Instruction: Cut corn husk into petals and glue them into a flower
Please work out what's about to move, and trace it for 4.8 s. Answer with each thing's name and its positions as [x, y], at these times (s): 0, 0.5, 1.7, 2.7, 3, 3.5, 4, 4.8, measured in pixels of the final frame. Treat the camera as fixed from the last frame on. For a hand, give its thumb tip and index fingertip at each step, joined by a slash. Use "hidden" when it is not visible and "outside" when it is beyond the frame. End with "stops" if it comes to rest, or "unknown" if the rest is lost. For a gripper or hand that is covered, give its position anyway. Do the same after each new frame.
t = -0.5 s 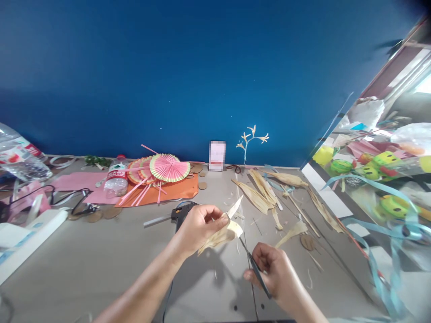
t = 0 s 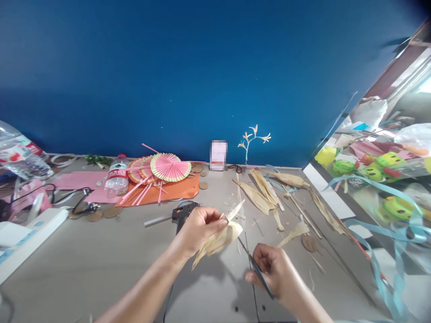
black-handled scissors: [253, 262] [249, 254] [253, 249] [257, 276] stops
large corn husk: [218, 240] [218, 242] [217, 197] [213, 181] stops
small corn husk piece: [235, 211] [233, 210] [211, 212] stops
small corn husk piece: hidden hidden hidden [235, 214] [236, 229] [234, 237] [237, 238] [230, 232]
left hand: [228, 222]/[224, 228] [229, 221]/[224, 227] [211, 181]/[205, 185] [236, 218]/[233, 221] [239, 232]/[236, 232] [233, 246]/[226, 247] [234, 242]/[228, 246] [226, 236]/[222, 241]
right hand: [243, 276]/[264, 270] [239, 265]/[254, 262] [253, 257]/[266, 259] [247, 241]/[247, 241] [236, 221]/[241, 226] [238, 228]/[242, 233] [235, 238]/[240, 245] [236, 232]/[235, 239]

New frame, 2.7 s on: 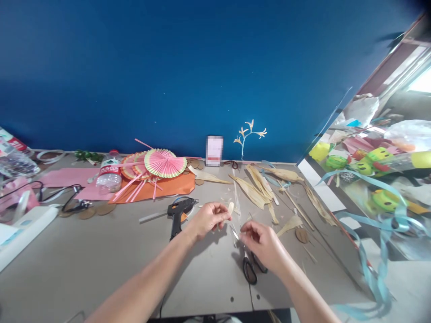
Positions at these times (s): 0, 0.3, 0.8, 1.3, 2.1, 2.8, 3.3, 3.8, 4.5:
small corn husk piece: [201, 206] [201, 206] [201, 206] [201, 206] [201, 206] [201, 206] [214, 213] [227, 220] [227, 220]
small corn husk piece: [230, 209] [231, 223] [230, 231] [232, 232] [225, 226] [238, 214] [237, 212] hidden hidden
left hand: [232, 213]/[229, 216] [234, 226]/[231, 227] [228, 240]/[221, 241] [229, 236]/[224, 240] [222, 230]/[218, 235] [215, 230]/[218, 230] [209, 211]/[213, 211] [228, 217]/[226, 215] [227, 219]/[222, 226]
right hand: [242, 235]/[242, 235] [232, 215]/[237, 220] [233, 222]/[238, 227] [230, 232]/[235, 239] [231, 226]/[231, 233] [239, 219]/[244, 229] [236, 220]/[237, 215] [224, 226]/[223, 231] [227, 227]/[230, 234]

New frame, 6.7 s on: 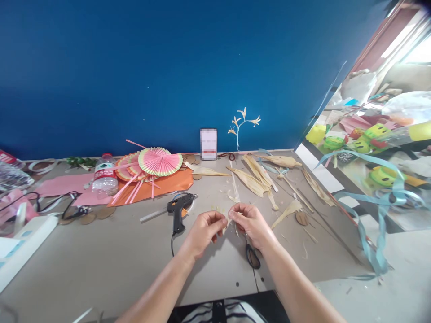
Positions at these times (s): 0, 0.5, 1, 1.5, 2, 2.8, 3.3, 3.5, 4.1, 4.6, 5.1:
black-handled scissors: [251, 252] [251, 252] [248, 241] [247, 233] [230, 237] stops
small corn husk piece: [228, 220] [217, 209] [213, 207] [215, 208] [217, 208] [217, 208] [218, 209] [218, 209] [218, 211] [219, 212] [219, 216]
left hand: [228, 219]/[226, 225] [218, 212]/[217, 216] [217, 209]/[215, 215] [216, 208]/[216, 218] [218, 209]/[219, 219] [219, 210]/[220, 218] [219, 210]/[220, 218] [219, 211]/[220, 219] [219, 212]/[219, 223] [220, 214]/[221, 224] [219, 209]/[218, 215]
right hand: [229, 212]/[231, 217] [245, 237]/[249, 242] [258, 253]/[259, 250] [247, 248]/[253, 246] [227, 248]/[237, 248] [225, 248]/[237, 249] [225, 249]/[238, 248] [226, 250]/[239, 249] [230, 250]/[239, 250] [228, 249]/[239, 249] [227, 254]/[240, 250]

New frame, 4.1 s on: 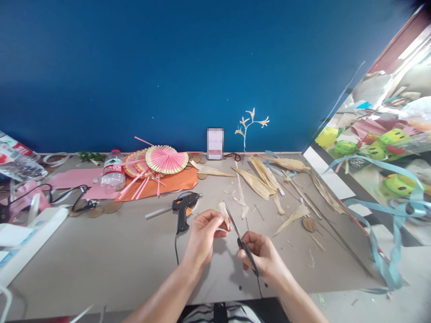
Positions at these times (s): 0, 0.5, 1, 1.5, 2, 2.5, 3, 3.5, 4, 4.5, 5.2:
black-handled scissors: [241, 241] [241, 241] [240, 242] [241, 243] [241, 244] [243, 246] [246, 245] [246, 245] [250, 245] [252, 246] [255, 250]
small corn husk piece: [224, 213] [225, 214] [225, 217] [225, 218] [224, 219] [223, 220] [224, 223] [225, 223] [224, 224] [222, 225] [220, 230]
left hand: [224, 214]/[225, 224] [226, 216]/[226, 226] [225, 210]/[224, 216] [224, 210]/[223, 217] [224, 210]/[223, 218] [224, 212]/[222, 218] [226, 216]/[224, 221] [227, 215]/[223, 221] [226, 217]/[223, 222] [227, 223]/[222, 225] [226, 227]/[222, 228]
right hand: [234, 253]/[244, 253] [233, 252]/[243, 252] [231, 256]/[244, 253] [231, 257]/[245, 255] [232, 260]/[245, 255] [240, 257]/[248, 256] [244, 258]/[252, 257] [244, 258]/[251, 257] [248, 259]/[256, 255] [251, 258]/[260, 257] [254, 264]/[264, 259]

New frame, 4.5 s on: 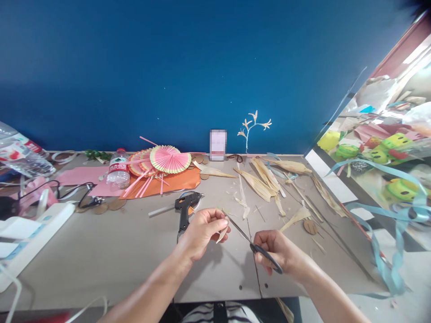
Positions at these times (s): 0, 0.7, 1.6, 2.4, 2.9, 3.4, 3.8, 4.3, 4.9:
black-handled scissors: [253, 246] [256, 249] [256, 240] [252, 245] [258, 247] [260, 246] [261, 246] [263, 249] [264, 251]
small corn husk piece: [224, 224] [222, 229] [224, 216] [217, 215] [218, 216] [218, 214] [218, 215] [218, 217] [218, 220]
left hand: [229, 222]/[224, 224] [227, 226]/[224, 227] [232, 228]/[231, 218] [227, 214]/[226, 217] [227, 218]/[227, 219] [227, 216]/[227, 222] [226, 217]/[229, 224] [228, 221]/[229, 230] [231, 226]/[232, 235]
right hand: [252, 257]/[261, 257] [255, 263]/[265, 259] [248, 254]/[263, 251] [248, 262]/[262, 258] [255, 262]/[269, 256] [258, 263]/[274, 256] [261, 263]/[278, 258] [263, 265]/[281, 259] [265, 267]/[283, 260]

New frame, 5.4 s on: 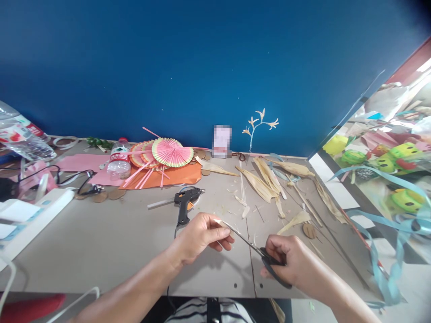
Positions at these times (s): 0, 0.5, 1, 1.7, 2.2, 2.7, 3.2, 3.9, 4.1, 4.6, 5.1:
black-handled scissors: [262, 254] [261, 255] [257, 241] [248, 246] [250, 247] [250, 247] [250, 247] [248, 245] [257, 246] [262, 249] [262, 249]
small corn husk piece: [220, 223] [221, 228] [217, 219] [225, 217] [226, 215] [233, 210] [231, 212] [233, 191] stops
narrow tapered corn husk: [298, 219] [298, 219] [298, 219] [298, 219] [298, 219] [298, 219] [298, 219] [298, 219] [298, 219] [301, 217] [267, 216]
left hand: [233, 231]/[232, 239] [236, 239]/[235, 247] [228, 228]/[230, 239] [233, 221]/[234, 224] [229, 216]/[227, 219] [227, 216]/[225, 221] [224, 218]/[224, 216] [229, 199]/[233, 197] [235, 209]/[237, 204] [239, 230]/[245, 235] [257, 226]/[257, 216]
right hand: [261, 271]/[280, 264] [262, 273]/[278, 263] [260, 254]/[272, 255] [246, 244]/[247, 233] [242, 229]/[244, 240] [243, 208]/[249, 205] [241, 192]/[240, 194] [252, 250]/[250, 243] [262, 251]/[257, 247] [292, 235]/[280, 230] [279, 200]/[281, 204]

